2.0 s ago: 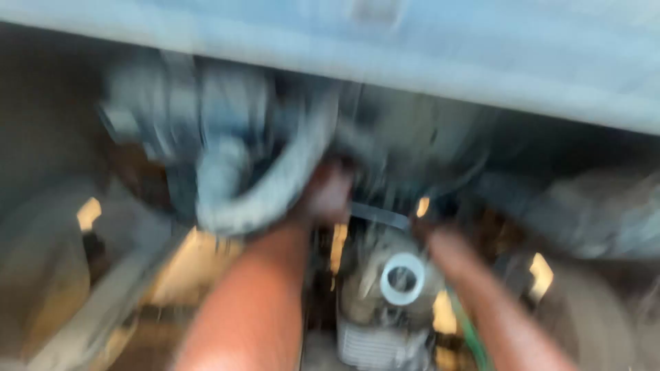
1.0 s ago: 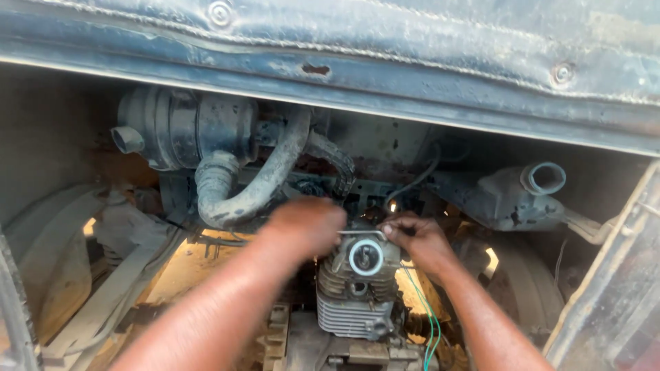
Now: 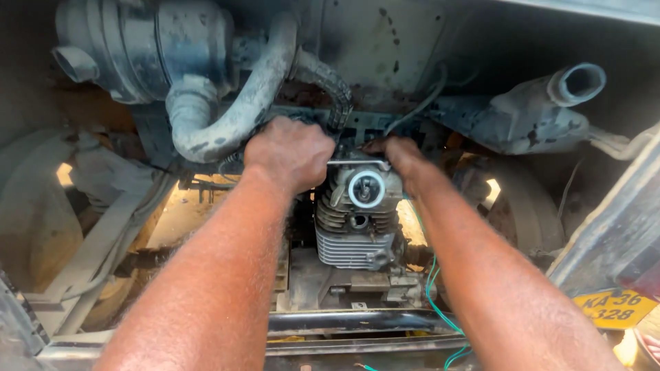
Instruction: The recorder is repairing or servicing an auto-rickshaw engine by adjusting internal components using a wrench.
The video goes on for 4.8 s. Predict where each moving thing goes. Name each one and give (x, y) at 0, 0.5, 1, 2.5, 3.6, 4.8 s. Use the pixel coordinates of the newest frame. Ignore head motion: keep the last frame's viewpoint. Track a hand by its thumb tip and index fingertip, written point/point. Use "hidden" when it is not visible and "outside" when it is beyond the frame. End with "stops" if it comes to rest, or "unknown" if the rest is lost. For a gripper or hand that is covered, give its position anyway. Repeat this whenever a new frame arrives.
silver offset ring wrench: (332, 163) (329, 160) (339, 161) (323, 153) (297, 151) (383, 157)
left hand: (311, 154)/(310, 160) (311, 153)/(311, 155) (324, 166)/(314, 176) (307, 159)/(302, 163) (297, 160)/(289, 147) (381, 143)/(382, 119)
right hand: (366, 147)/(364, 152) (369, 149)/(365, 151) (382, 140)/(375, 138) (356, 142)/(357, 146) (361, 148)/(363, 154) (394, 199)/(400, 146)

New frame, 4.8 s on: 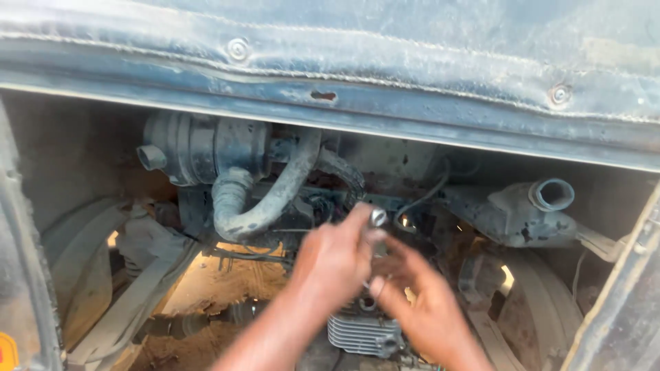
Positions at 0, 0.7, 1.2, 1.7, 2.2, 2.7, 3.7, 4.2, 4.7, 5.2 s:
silver offset ring wrench: (371, 247) (388, 242) (386, 236) (382, 235) (383, 240) (393, 255) (369, 216) (367, 219) (372, 213) (376, 214)
left hand: (369, 238)/(370, 220) (369, 284)/(338, 235) (358, 265)/(342, 246) (337, 256)/(334, 242) (336, 258)/(336, 242) (338, 250)/(329, 230) (346, 249)/(335, 228) (353, 244)/(341, 232) (354, 242)/(340, 228) (348, 234)/(335, 220)
right hand: (378, 279)/(384, 239) (393, 249)/(372, 235) (389, 242)/(385, 234) (433, 214)/(425, 216) (431, 222)/(430, 228) (456, 220)/(450, 238) (404, 187)/(400, 193) (400, 196)/(402, 203) (405, 194)/(406, 201) (418, 199)/(417, 210)

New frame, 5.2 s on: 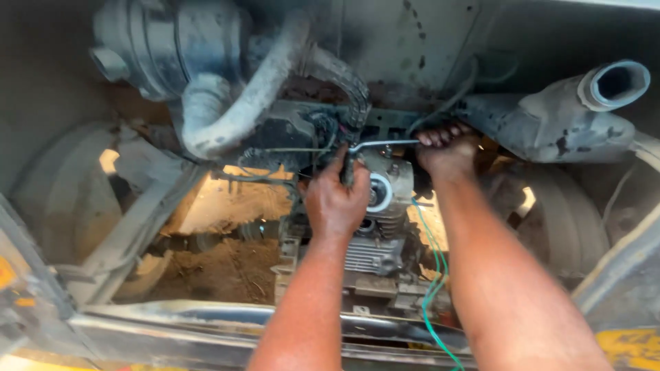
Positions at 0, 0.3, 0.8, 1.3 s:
silver offset ring wrench: (401, 142) (404, 140) (475, 183) (478, 183)
left hand: (358, 165)/(343, 148) (360, 172)/(347, 148) (351, 176)/(347, 156) (346, 175)/(347, 158)
right hand: (458, 122)/(455, 136) (472, 121)/(465, 132) (553, 184)/(549, 197) (567, 169)/(559, 184)

